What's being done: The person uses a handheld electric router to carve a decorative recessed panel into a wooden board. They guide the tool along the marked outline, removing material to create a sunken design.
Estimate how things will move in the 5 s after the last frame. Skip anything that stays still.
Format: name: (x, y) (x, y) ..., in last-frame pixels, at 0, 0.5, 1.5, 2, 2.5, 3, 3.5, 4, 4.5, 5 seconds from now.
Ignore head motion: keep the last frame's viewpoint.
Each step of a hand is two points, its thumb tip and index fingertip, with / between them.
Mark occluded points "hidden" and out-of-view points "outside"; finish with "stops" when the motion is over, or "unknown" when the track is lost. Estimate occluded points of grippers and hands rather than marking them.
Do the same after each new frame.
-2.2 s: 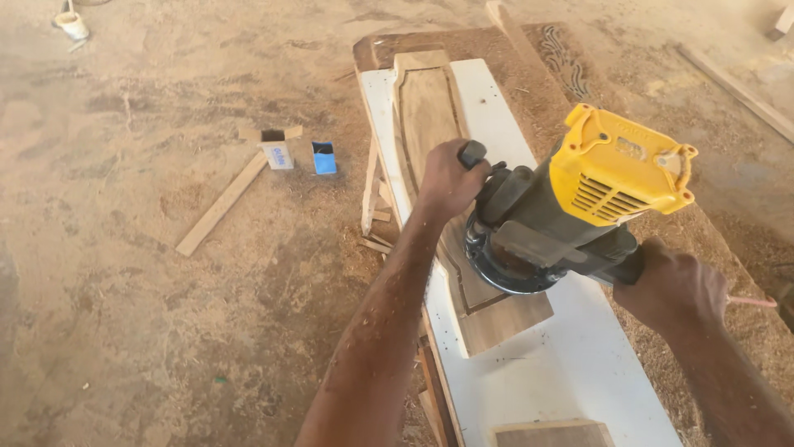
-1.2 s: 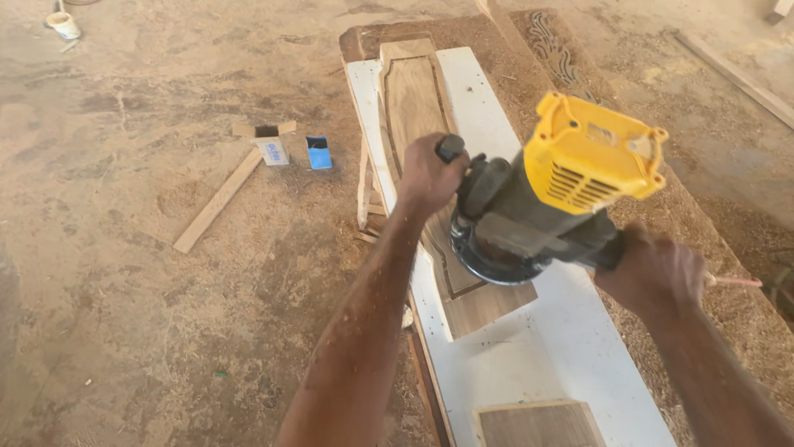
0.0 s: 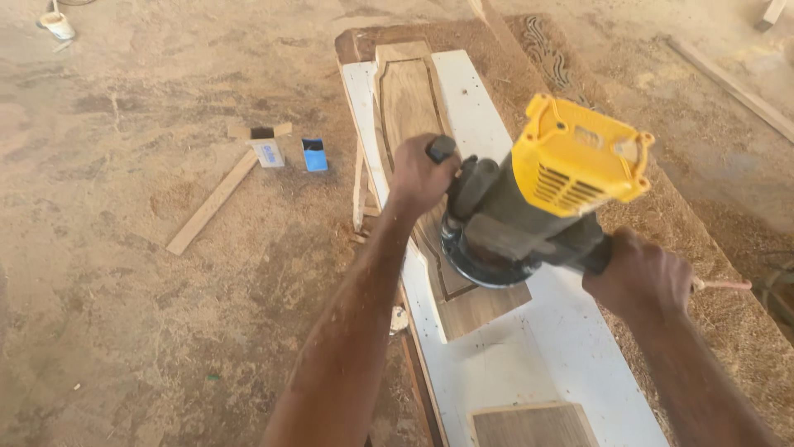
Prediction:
yellow and black electric router: (537, 196) (536, 194) (560, 213) (568, 231) (561, 192) (564, 195) (541, 177) (535, 168) (530, 161) (525, 162)
left hand: (452, 156)/(451, 158) (450, 152)/(447, 154) (471, 164)/(468, 159) (482, 180)/(481, 175) (475, 146)/(470, 142) (473, 152)/(466, 144) (455, 139)/(446, 137) (445, 137)/(436, 142) (432, 140)/(422, 143) (420, 153)/(412, 159)
right hand: (597, 252)/(614, 264) (597, 253)/(615, 257) (613, 274)/(635, 276) (617, 294)/(647, 286) (617, 264)/(645, 256) (624, 250)/(648, 255) (597, 237)/(617, 240) (590, 223)/(614, 225) (586, 214)/(597, 193) (587, 195)/(590, 172)

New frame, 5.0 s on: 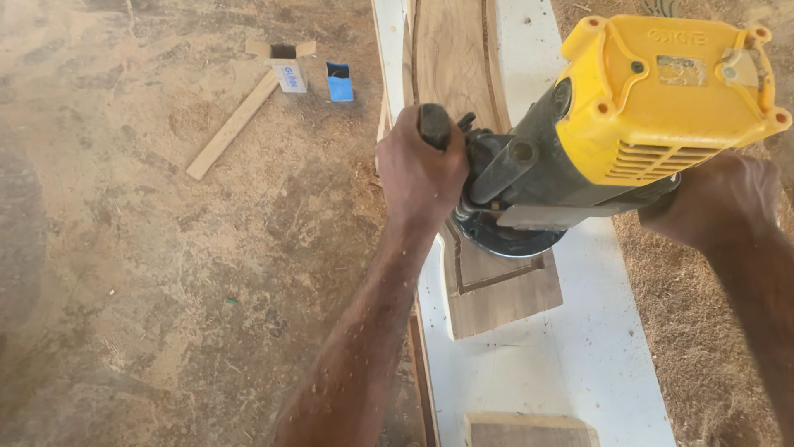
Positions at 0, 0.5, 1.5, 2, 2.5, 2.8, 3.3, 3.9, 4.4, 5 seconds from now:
yellow and black electric router: (588, 147) (575, 150) (596, 154) (603, 159) (608, 160) (603, 165) (595, 179) (614, 163) (592, 166) (587, 172)
left hand: (450, 125)/(440, 131) (442, 130)/(433, 136) (477, 106)/(470, 113) (493, 104)/(486, 105) (483, 110)/(470, 114) (475, 123)/(460, 121) (463, 138)/(452, 136) (491, 119)/(480, 118) (473, 126)/(461, 124) (460, 138)/(450, 140)
right hand: (659, 193)/(671, 162) (645, 194)/(663, 184) (661, 230)/(689, 234) (663, 239)/(691, 255) (662, 230)/(696, 246) (659, 232)/(682, 221) (651, 218)/(643, 192) (667, 249)/(699, 238) (649, 234)/(673, 220) (649, 218)/(663, 197)

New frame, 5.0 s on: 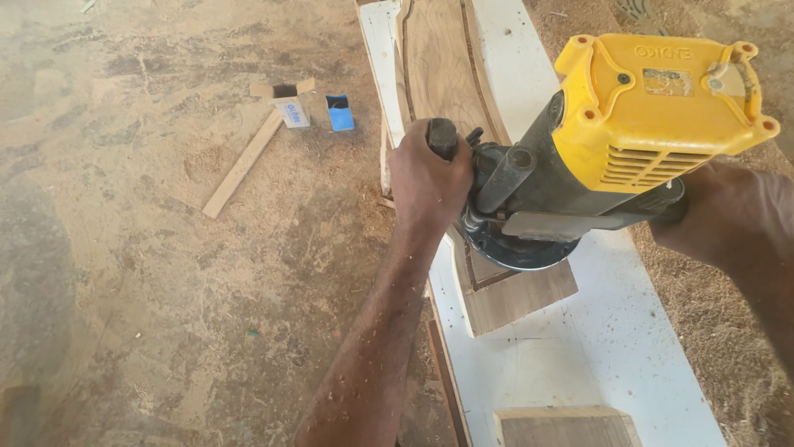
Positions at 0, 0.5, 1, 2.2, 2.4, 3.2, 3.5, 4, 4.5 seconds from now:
yellow and black electric router: (587, 158) (582, 167) (597, 185) (590, 134) (584, 128) (565, 93) (555, 84) (538, 85) (528, 90)
left hand: (459, 138)/(450, 142) (454, 154)/(440, 153) (463, 178)/(454, 181) (479, 100)/(471, 102) (478, 94)/(469, 100) (468, 54)/(460, 63) (461, 51)/(450, 62) (432, 62)/(424, 74) (416, 73)/(407, 88)
right hand: (656, 198)/(667, 175) (655, 196)/(649, 159) (672, 212)/(660, 165) (656, 201)/(686, 198) (649, 206)/(679, 202) (651, 157)/(669, 185) (628, 148)/(654, 173) (611, 152)/(638, 149) (607, 144)/(636, 139)

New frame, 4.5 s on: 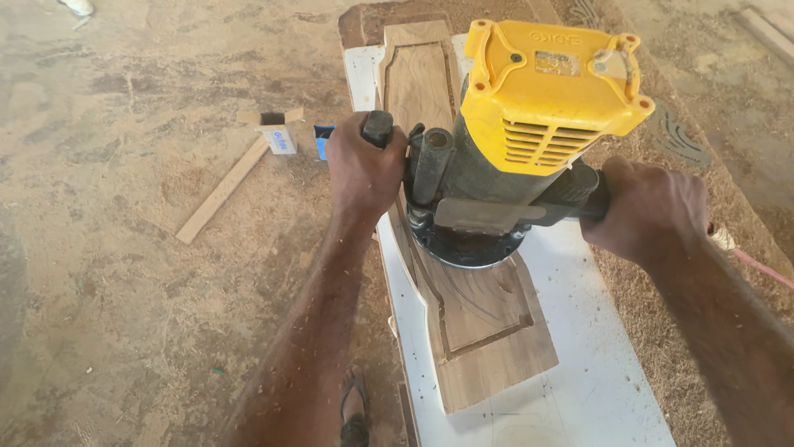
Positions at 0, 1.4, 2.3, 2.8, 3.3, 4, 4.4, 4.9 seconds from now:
yellow and black electric router: (507, 150) (520, 157) (518, 162) (507, 160) (502, 159) (502, 162) (489, 181) (494, 179)
left hand: (393, 128)/(383, 141) (389, 138)/(381, 148) (383, 147)/(376, 159) (385, 152)/(378, 160) (386, 153)/(377, 163) (383, 148)/(374, 156) (379, 166)/(369, 181) (379, 171)/(372, 185)
right hand: (586, 206)/(614, 203) (596, 218)/(617, 201) (604, 208)/(605, 182) (598, 195)/(603, 182) (593, 195)/(608, 192) (588, 199)/(600, 192) (587, 208)/(604, 204) (595, 209)/(595, 204)

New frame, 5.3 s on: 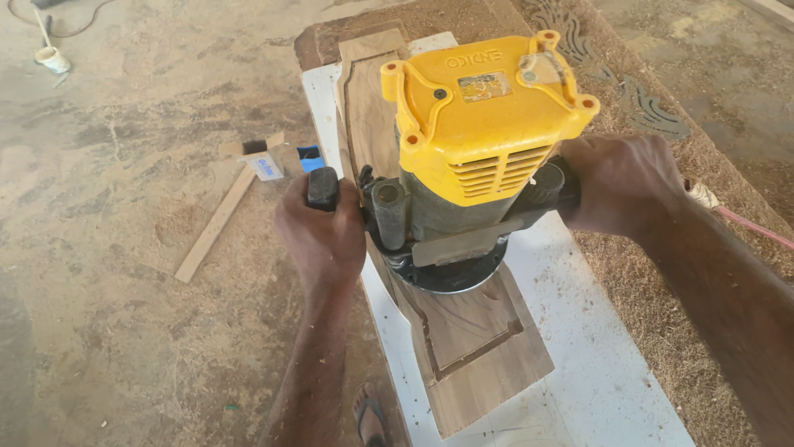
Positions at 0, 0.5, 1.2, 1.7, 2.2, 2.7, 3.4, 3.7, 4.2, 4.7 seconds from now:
yellow and black electric router: (463, 170) (457, 170) (476, 162) (484, 159) (504, 168) (525, 186) (531, 185) (527, 175) (524, 161) (521, 156)
left hand: (343, 184)/(340, 201) (342, 183)/(339, 202) (362, 155)/(360, 169) (369, 145)/(360, 153) (389, 144)/(380, 157) (401, 161)/(391, 166) (401, 165)/(394, 171) (403, 157)/(395, 160) (397, 151)/(390, 159) (393, 147)/(386, 156)
right hand: (577, 180)/(577, 179) (566, 190)/(567, 170) (576, 194)/(587, 190) (582, 203)/(604, 195) (604, 229)/(625, 225) (621, 255)/(648, 247) (622, 244)/(651, 247) (618, 234)/(647, 237) (616, 226)/(647, 219) (610, 218)/(645, 216)

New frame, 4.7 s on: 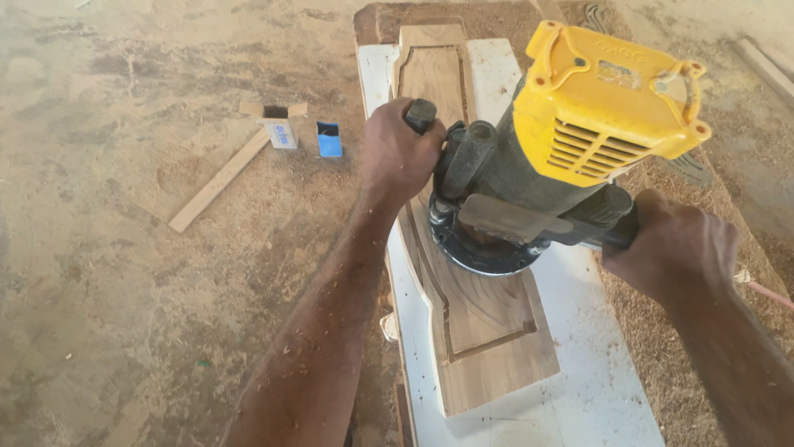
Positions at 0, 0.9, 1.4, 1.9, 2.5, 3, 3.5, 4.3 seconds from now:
yellow and black electric router: (546, 156) (559, 177) (576, 169) (571, 162) (561, 152) (551, 147) (539, 145) (547, 141)
left hand: (434, 124)/(425, 132) (446, 139)/(435, 139) (453, 137)/(442, 139) (446, 132)/(437, 136) (441, 125)/(432, 135) (430, 122)/(422, 127) (416, 127)/(409, 131) (421, 126)/(411, 130)
right hand: (611, 231)/(642, 235) (630, 251)/(654, 246) (634, 252)/(661, 230) (630, 246)/(652, 219) (627, 231)/(656, 224) (616, 223)/(641, 209) (605, 215)/(627, 201) (609, 213)/(633, 200)

